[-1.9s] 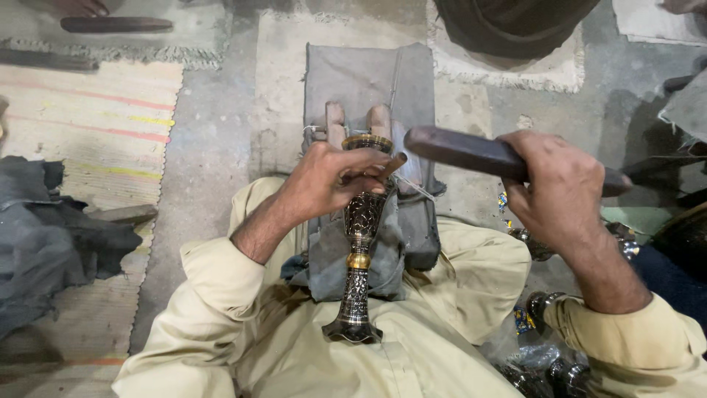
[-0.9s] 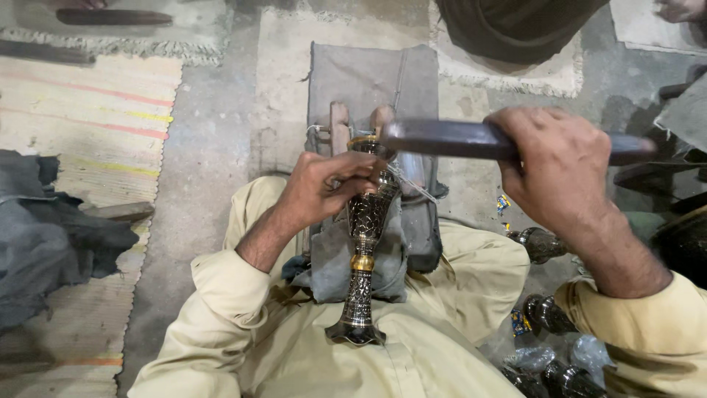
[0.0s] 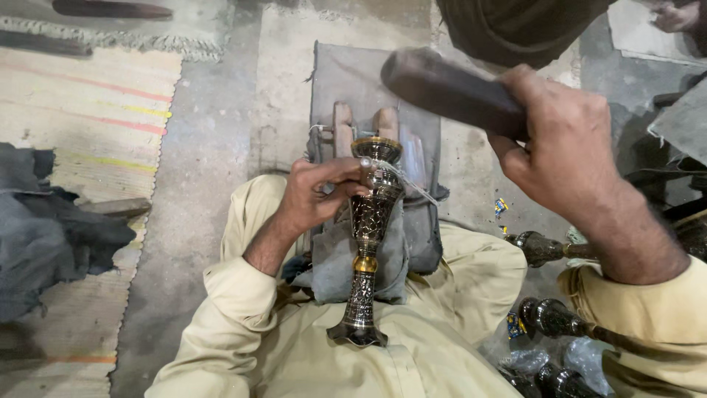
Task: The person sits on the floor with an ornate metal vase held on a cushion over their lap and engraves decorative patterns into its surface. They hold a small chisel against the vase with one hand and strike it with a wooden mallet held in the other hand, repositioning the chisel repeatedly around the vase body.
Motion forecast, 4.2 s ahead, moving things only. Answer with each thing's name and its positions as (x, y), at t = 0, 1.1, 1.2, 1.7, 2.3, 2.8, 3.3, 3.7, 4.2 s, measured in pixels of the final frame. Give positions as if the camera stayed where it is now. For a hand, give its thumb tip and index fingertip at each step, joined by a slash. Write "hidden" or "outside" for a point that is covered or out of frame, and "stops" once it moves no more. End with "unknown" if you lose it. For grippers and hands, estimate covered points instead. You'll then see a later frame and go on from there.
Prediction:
dark wooden mallet stick: (503, 113) (427, 161) (423, 170) (464, 213) (503, 236) (510, 236) (518, 235) (512, 231) (513, 227)
small chisel: (363, 171) (364, 119) (370, 114) (423, 153) (444, 188) (442, 188) (443, 184) (439, 184) (434, 183)
left hand: (359, 185)/(364, 163) (374, 128)/(366, 111) (381, 126)/(373, 110) (416, 170)/(427, 143) (423, 189)/(447, 175) (422, 190)/(445, 174) (422, 188)/(444, 172) (420, 189)/(441, 172) (412, 185)/(435, 171)
right hand: (492, 134)/(484, 103) (398, 190)/(405, 176) (398, 193)/(405, 181) (452, 217)/(447, 201) (490, 234)/(511, 223) (497, 239)/(516, 220) (503, 235)/(523, 220) (503, 237)/(519, 216) (509, 236)/(522, 217)

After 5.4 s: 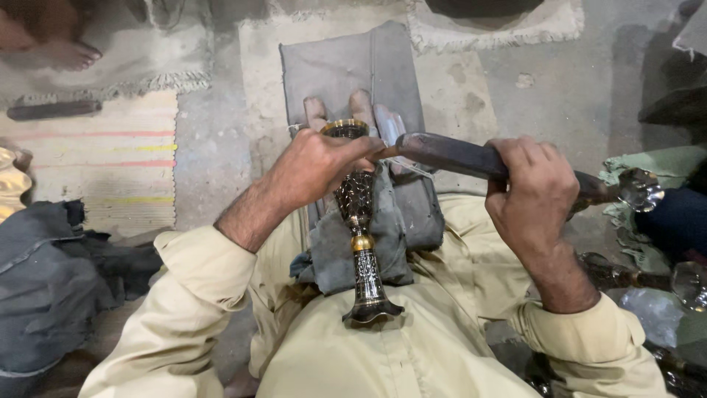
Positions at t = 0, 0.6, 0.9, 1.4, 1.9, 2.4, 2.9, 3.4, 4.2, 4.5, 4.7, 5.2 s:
dark wooden mallet stick: (505, 167) (495, 142) (506, 127) (489, 126) (458, 112) (465, 129) (468, 165) (488, 122) (481, 105) (476, 94) (480, 99) (474, 85)
small chisel: (380, 155) (367, 156) (357, 156) (343, 159) (332, 159) (289, 157) (348, 150) (366, 147) (355, 146) (351, 147) (346, 150) (337, 152)
left hand: (357, 162)/(377, 144) (349, 168)/(363, 146) (337, 162)/(350, 143) (331, 163)/(338, 144) (329, 164)/(328, 146) (303, 155)/(294, 143) (358, 166)/(363, 131) (361, 167)/(364, 132) (353, 168)/(353, 138) (347, 167)/(348, 135) (345, 169)/(347, 140) (338, 173)/(334, 144)
right hand: (498, 167)/(501, 145) (495, 148)/(496, 123) (491, 134)/(490, 114) (483, 111)/(484, 93) (451, 103)/(445, 93) (464, 139)/(453, 116) (448, 183)/(453, 157) (482, 134)/(468, 97) (476, 120)/(468, 90) (471, 110)/(465, 81) (472, 111)/(458, 86) (458, 95)/(439, 78)

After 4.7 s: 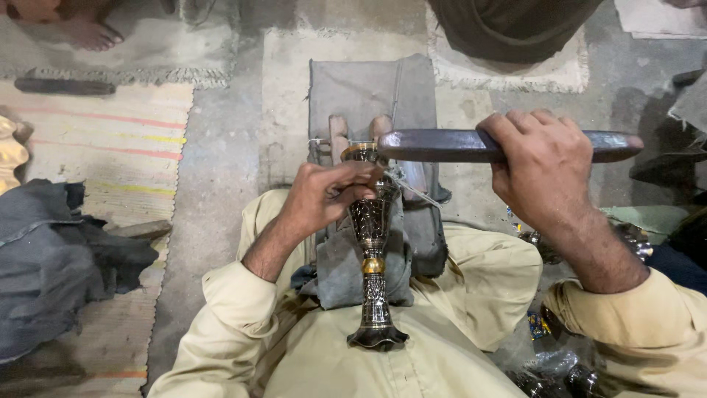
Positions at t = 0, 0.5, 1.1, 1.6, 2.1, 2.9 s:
dark wooden mallet stick: (510, 146) (509, 134) (494, 121) (476, 180) (476, 225) (547, 157)
small chisel: (373, 175) (364, 175) (353, 177) (300, 175) (417, 174) (414, 170)
left hand: (370, 192)/(377, 165) (361, 195)/(363, 167) (349, 193)/(353, 170) (309, 187)/(302, 168) (409, 187)/(420, 162) (405, 190)/(407, 165)
right hand: (501, 155)/(491, 131) (492, 141)/(477, 123) (472, 124)/(460, 111) (463, 197)/(468, 179) (455, 241)/(459, 224) (512, 176)/(526, 156)

